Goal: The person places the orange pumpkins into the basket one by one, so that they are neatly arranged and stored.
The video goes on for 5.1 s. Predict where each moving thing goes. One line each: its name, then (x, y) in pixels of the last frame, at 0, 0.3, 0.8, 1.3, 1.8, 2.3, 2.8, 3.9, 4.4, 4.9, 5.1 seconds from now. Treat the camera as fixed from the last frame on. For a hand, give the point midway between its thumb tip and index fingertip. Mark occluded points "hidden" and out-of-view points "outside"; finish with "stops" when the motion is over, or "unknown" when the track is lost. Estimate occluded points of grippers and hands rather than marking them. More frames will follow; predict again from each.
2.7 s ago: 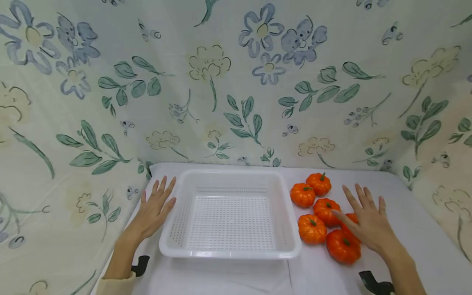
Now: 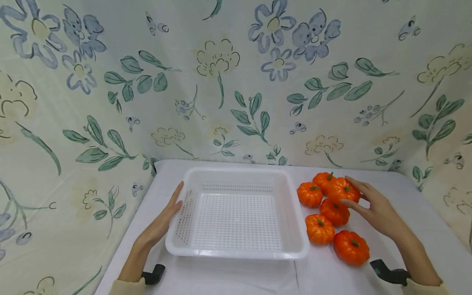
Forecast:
orange pumpkin: (343, 192) (318, 183) (275, 177) (238, 181) (217, 192) (208, 198) stops
right hand: (347, 190) (322, 179) (278, 175) (241, 178) (219, 188) (211, 195) (208, 198) (226, 181) (279, 159) (326, 163) (337, 168)

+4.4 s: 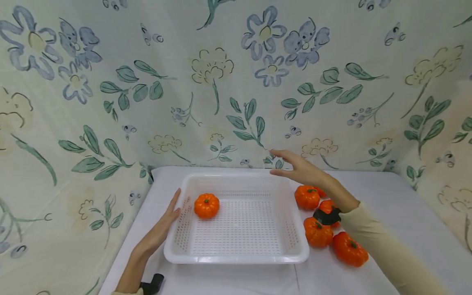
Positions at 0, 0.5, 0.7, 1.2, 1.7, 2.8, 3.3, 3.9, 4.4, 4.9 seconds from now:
orange pumpkin: (321, 191) (321, 191) (321, 191) (321, 191) (321, 191) (323, 181) (312, 169) (284, 167) (246, 183) (233, 197)
right hand: (275, 163) (322, 165) (333, 169) (337, 180) (333, 182) (327, 178) (317, 167) (290, 167) (251, 181) (236, 196)

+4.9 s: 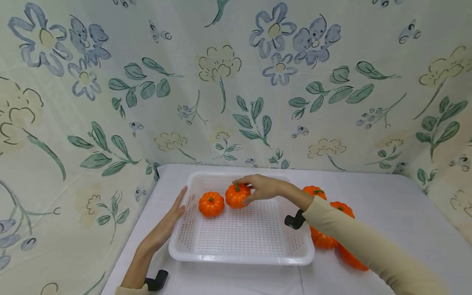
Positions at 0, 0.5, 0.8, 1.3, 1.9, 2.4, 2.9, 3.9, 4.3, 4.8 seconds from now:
orange pumpkin: (238, 196) (238, 201) (237, 204) stops
orange pumpkin: (342, 211) (342, 211) (342, 211) (342, 211) (342, 211) (342, 211) (342, 211) (342, 216) (346, 204) (335, 191)
right hand: (241, 195) (241, 202) (240, 204) (240, 205) (249, 193) (299, 182) (345, 201) (343, 215) (346, 203) (337, 190)

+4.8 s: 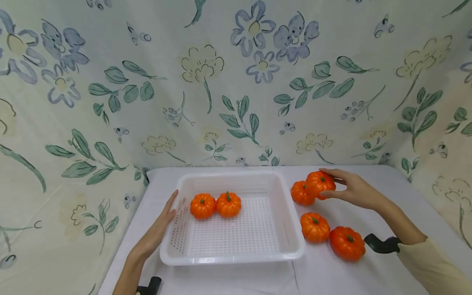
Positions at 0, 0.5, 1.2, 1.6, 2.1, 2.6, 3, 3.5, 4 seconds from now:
orange pumpkin: (320, 185) (295, 176) (261, 179) (250, 186) (253, 192) (255, 200) (254, 202) stops
right hand: (324, 184) (299, 174) (263, 178) (251, 184) (254, 192) (255, 198) (253, 202) (255, 205) (257, 194)

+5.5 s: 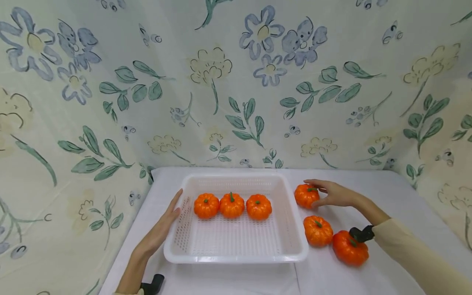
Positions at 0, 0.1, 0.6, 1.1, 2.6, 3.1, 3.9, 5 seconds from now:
orange pumpkin: (306, 196) (307, 196) (306, 195) (307, 189) (289, 172) (261, 183) (217, 205) (200, 235)
right hand: (311, 195) (311, 195) (308, 195) (310, 189) (292, 173) (263, 184) (218, 207) (200, 236)

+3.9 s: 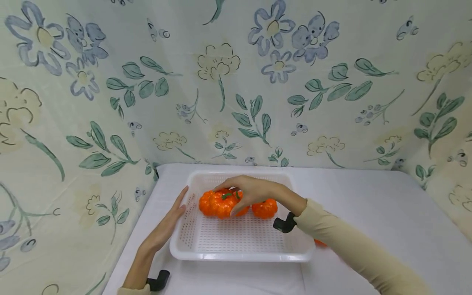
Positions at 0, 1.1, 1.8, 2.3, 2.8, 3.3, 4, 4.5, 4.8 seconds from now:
orange pumpkin: (224, 203) (207, 233) stops
orange pumpkin: (320, 243) (320, 243) (320, 243) (320, 243) (320, 243) (331, 229) (322, 194) (305, 184) (283, 185)
right hand: (225, 205) (206, 234) (230, 203) (305, 194) (327, 226) (325, 228) (320, 191) (302, 182) (281, 183)

